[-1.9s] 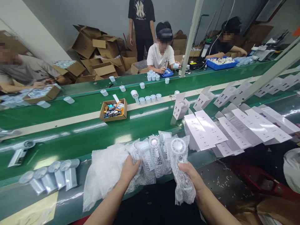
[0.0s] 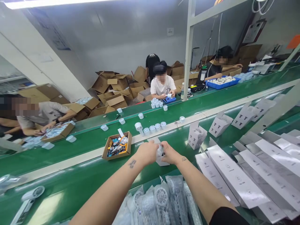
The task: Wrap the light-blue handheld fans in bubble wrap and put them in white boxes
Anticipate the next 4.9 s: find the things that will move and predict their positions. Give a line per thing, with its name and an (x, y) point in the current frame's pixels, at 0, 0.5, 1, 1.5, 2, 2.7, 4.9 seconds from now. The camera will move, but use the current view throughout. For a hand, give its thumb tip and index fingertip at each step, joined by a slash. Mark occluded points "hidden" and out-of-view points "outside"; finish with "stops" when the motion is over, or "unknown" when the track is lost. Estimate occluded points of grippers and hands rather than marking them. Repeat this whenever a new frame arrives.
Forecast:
bubble-wrapped light-blue fan: (160, 151) (172, 150) (174, 145) (176, 141) (176, 141) hidden hidden
bubble-wrapped light-blue fan: (191, 203) (191, 203) (191, 203) (193, 202) (154, 175) (178, 172) (161, 147)
white box: (162, 157) (170, 152) (175, 146) (196, 143) stops
white box: hidden hidden hidden (233, 165) (212, 180) (183, 200) (164, 151)
left hand: (153, 155)/(156, 152) (167, 153)/(171, 148) (173, 149)/(172, 148) (182, 221)/outside (154, 174)/(154, 164) (185, 174)/(179, 167) unknown
right hand: (163, 161)/(159, 147) (173, 155)/(169, 143) (193, 145)/(190, 133) (227, 152)/(223, 146) unknown

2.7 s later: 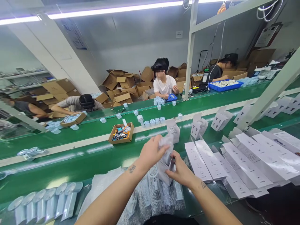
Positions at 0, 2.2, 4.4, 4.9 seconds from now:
bubble-wrapped light-blue fan: (165, 151) (154, 132) stops
bubble-wrapped light-blue fan: (177, 193) hidden (142, 138) (142, 138)
white box: (165, 170) (156, 135) stops
white box: hidden (200, 169) (146, 139) (146, 139)
right hand: (168, 172)/(168, 157) (203, 176)/(208, 162) unknown

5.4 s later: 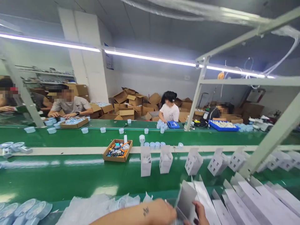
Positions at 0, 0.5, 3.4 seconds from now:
bubble-wrapped light-blue fan: hidden (177, 186) (137, 157)
bubble-wrapped light-blue fan: (153, 204) (153, 204) (163, 187)
white box: (187, 203) (185, 208) (137, 160)
left hand: (169, 222)/(175, 209) (167, 180)/(163, 174) (158, 168)/(154, 161)
right hand: (182, 215)/(186, 198) (182, 213)/(183, 192) (172, 214)/(174, 193)

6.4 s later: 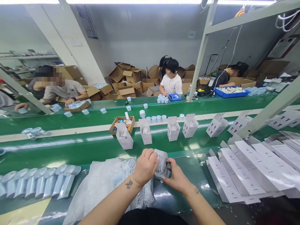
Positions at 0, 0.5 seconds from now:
white box: (163, 171) (161, 164)
left hand: (157, 158)/(158, 159) (161, 172)/(163, 173)
right hand: (164, 178)/(164, 161) (199, 162)/(202, 154)

